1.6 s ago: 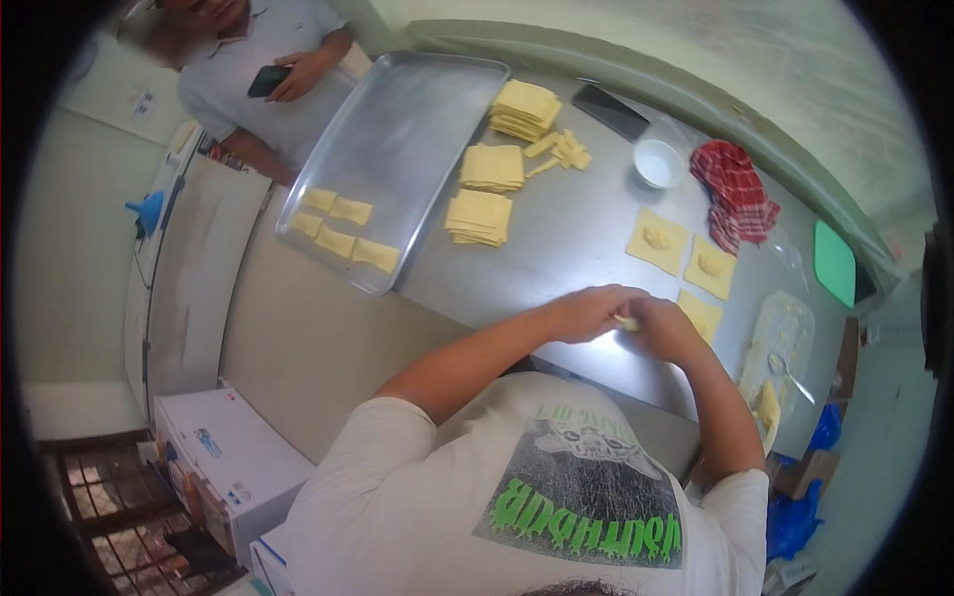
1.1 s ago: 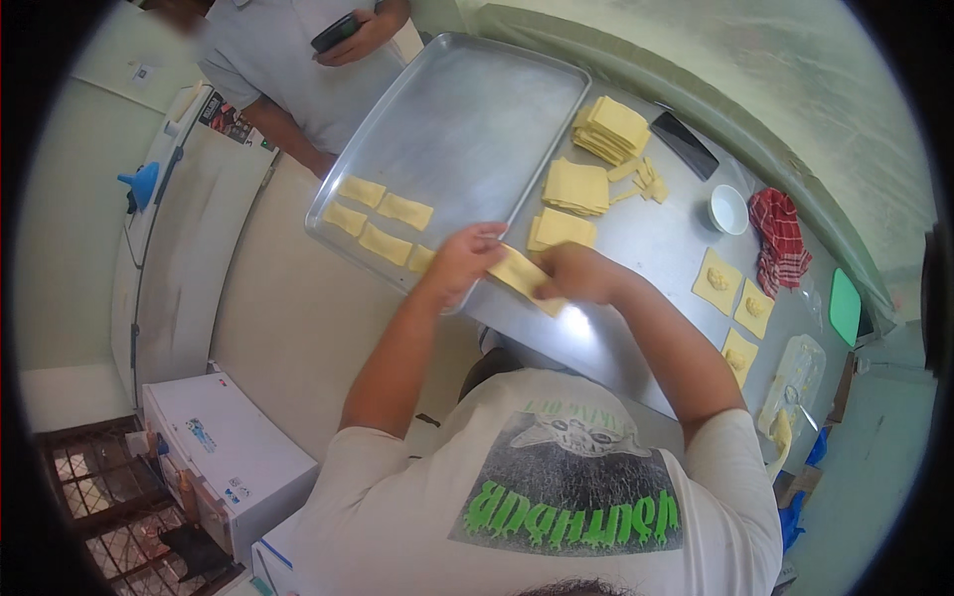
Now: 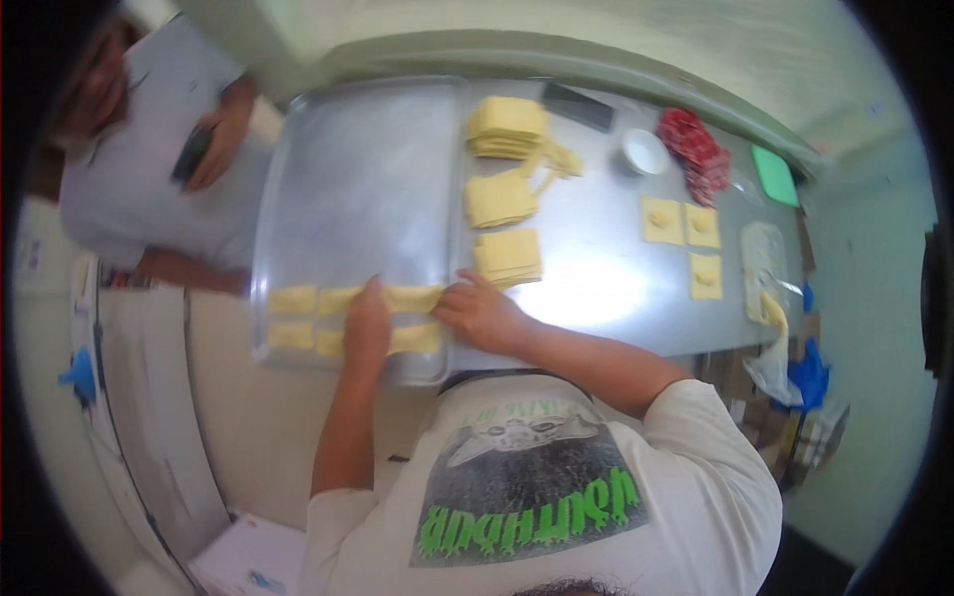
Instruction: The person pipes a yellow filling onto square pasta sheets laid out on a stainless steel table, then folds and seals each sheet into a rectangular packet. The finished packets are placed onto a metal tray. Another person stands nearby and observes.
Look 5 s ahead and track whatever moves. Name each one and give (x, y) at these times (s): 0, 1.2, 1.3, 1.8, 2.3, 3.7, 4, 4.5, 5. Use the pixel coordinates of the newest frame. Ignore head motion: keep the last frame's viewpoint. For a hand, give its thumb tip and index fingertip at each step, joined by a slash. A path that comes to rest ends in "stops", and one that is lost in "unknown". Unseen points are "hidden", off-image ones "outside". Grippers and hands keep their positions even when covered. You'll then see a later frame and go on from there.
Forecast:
left hand: (376, 294)/(374, 277) (634, 201)/(634, 198) (634, 203)/(633, 199) (640, 238)/(644, 231) (641, 261)/(647, 243) (643, 278)/(638, 237) (641, 269)/(630, 222) (639, 261)/(624, 214) (635, 259)/(625, 212)
right hand: (458, 316)/(447, 312) (651, 207)/(643, 200) (654, 210)/(647, 203) (660, 240)/(656, 236) (653, 262)/(651, 244) (658, 271)/(666, 237) (654, 257)/(662, 223) (656, 253)/(664, 218) (658, 249)/(665, 214)

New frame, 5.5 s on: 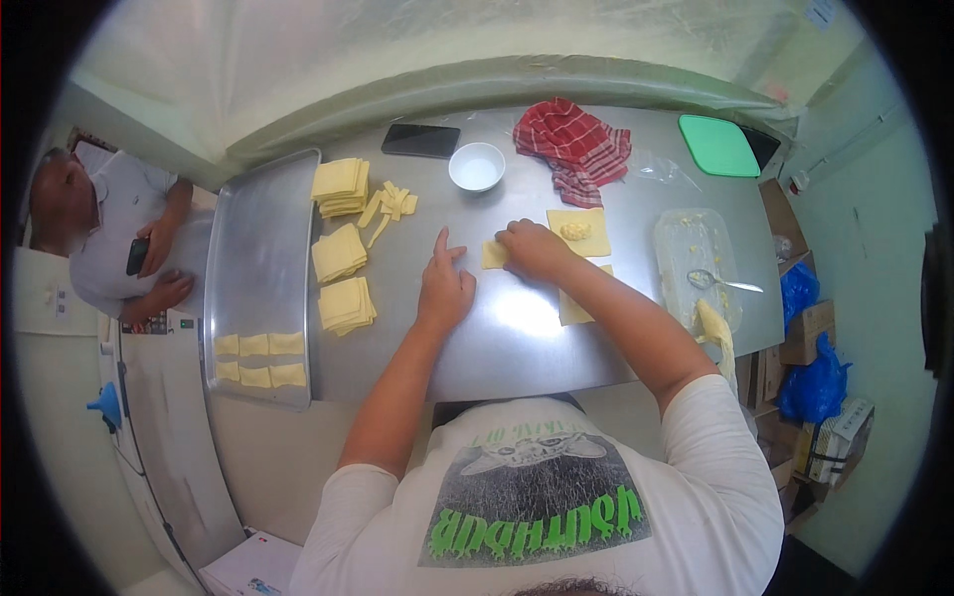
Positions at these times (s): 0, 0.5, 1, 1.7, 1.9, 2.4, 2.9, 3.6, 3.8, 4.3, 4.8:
yellow filled pasta sheet: (499, 253) (504, 253) (468, 283) (236, 306) (238, 308) (234, 310) stops
left hand: (461, 274)/(443, 230) (424, 334)/(408, 297) (370, 377)/(363, 350) (274, 438)/(266, 420) (274, 434)/(267, 416) (277, 429)/(270, 407) (357, 376)/(363, 356) (558, 281)/(556, 259) (559, 275)/(556, 256) (569, 285)/(571, 279) (569, 329)/(577, 317)
right hand: (511, 265)/(505, 239) (517, 264)/(511, 241) (468, 293)/(465, 272) (236, 311)/(233, 299) (238, 313)/(235, 302) (246, 311)/(236, 296) (470, 303)/(459, 287) (600, 274)/(601, 254) (602, 271)/(601, 255) (599, 284)/(592, 277) (606, 329)/(603, 322)

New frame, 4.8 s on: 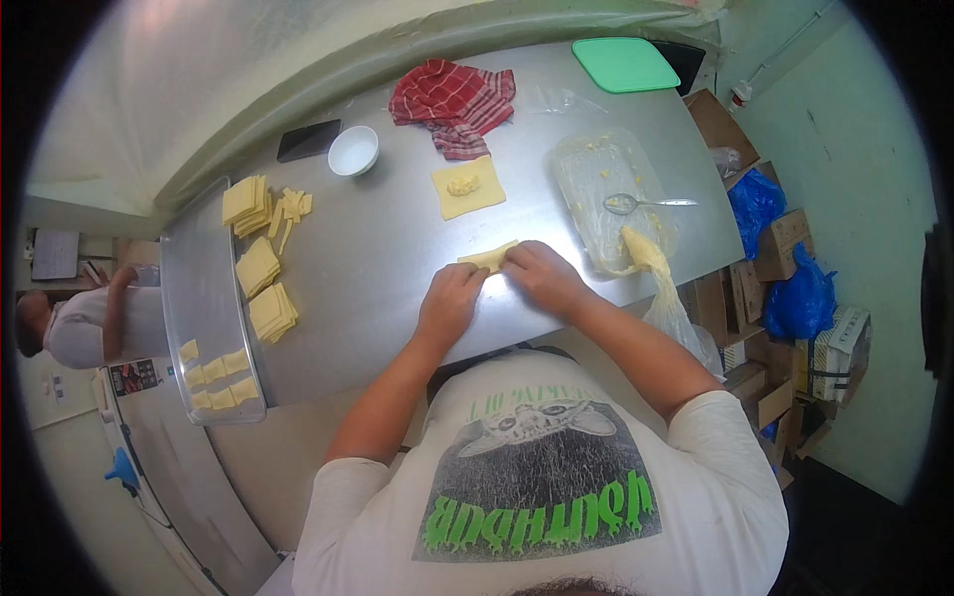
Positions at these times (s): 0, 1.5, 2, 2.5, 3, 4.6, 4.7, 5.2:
yellow filled pasta sheet: (489, 258) (492, 258) (492, 259) (487, 263) (492, 261) (473, 275) (465, 283) (446, 293)
left hand: (478, 287)/(485, 273) (506, 322)/(487, 280) (502, 318)/(474, 273) (501, 306)/(462, 260) (501, 305)/(464, 257) (476, 264)/(473, 225) (478, 265)/(477, 225) (470, 275)/(470, 239)
right hand: (517, 278)/(512, 273) (515, 312)/(509, 273) (515, 305)/(517, 260) (512, 288)/(522, 243) (512, 292)/(521, 245) (505, 275)/(492, 249) (506, 271)/(497, 251) (502, 278)/(494, 261)

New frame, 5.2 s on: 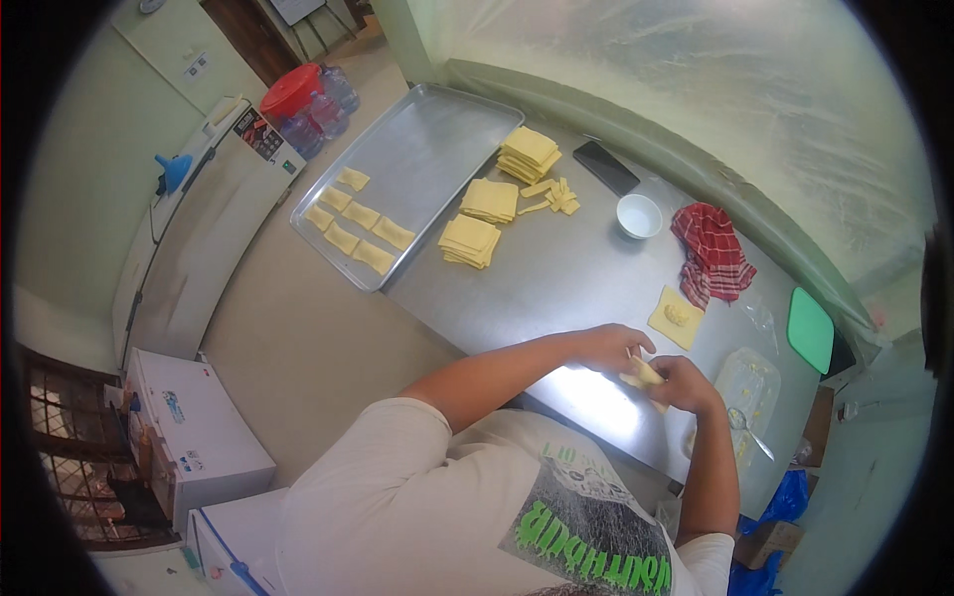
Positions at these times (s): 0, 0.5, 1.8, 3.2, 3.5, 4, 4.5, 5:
yellow filled pasta sheet: (645, 378) (478, 249) (378, 185) (422, 190) stops
left hand: (628, 373)/(648, 351) (481, 258)/(490, 251) (374, 188)/(382, 180) (664, 296)/(665, 293) (665, 304)/(665, 303) (651, 331)/(656, 328) (643, 348)/(656, 334) (639, 359)/(660, 343)
right hand: (644, 395)/(645, 379) (518, 270)/(525, 264) (407, 217)/(405, 207) (685, 313)/(683, 305) (686, 321)/(683, 316) (671, 347)/(670, 344) (661, 359)/(668, 348) (657, 364)/(664, 342)

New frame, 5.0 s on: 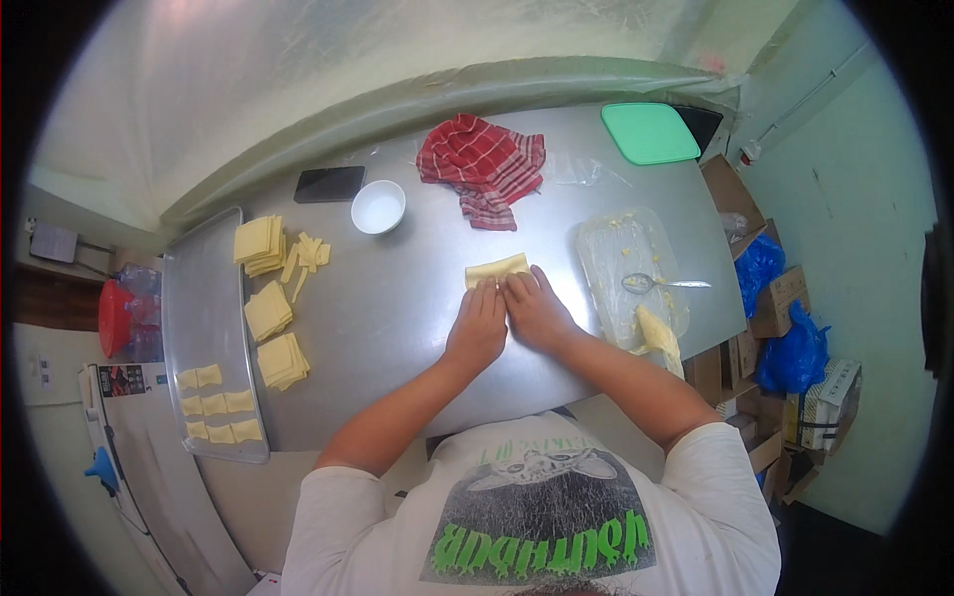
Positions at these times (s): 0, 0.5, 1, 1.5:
left hand: (495, 318)/(499, 290) (505, 316)/(479, 270) (496, 314)/(470, 267) (487, 324)/(481, 287)
right hand: (514, 307)/(504, 282) (514, 298)/(519, 255) (513, 294)/(518, 252) (510, 306)/(509, 276)

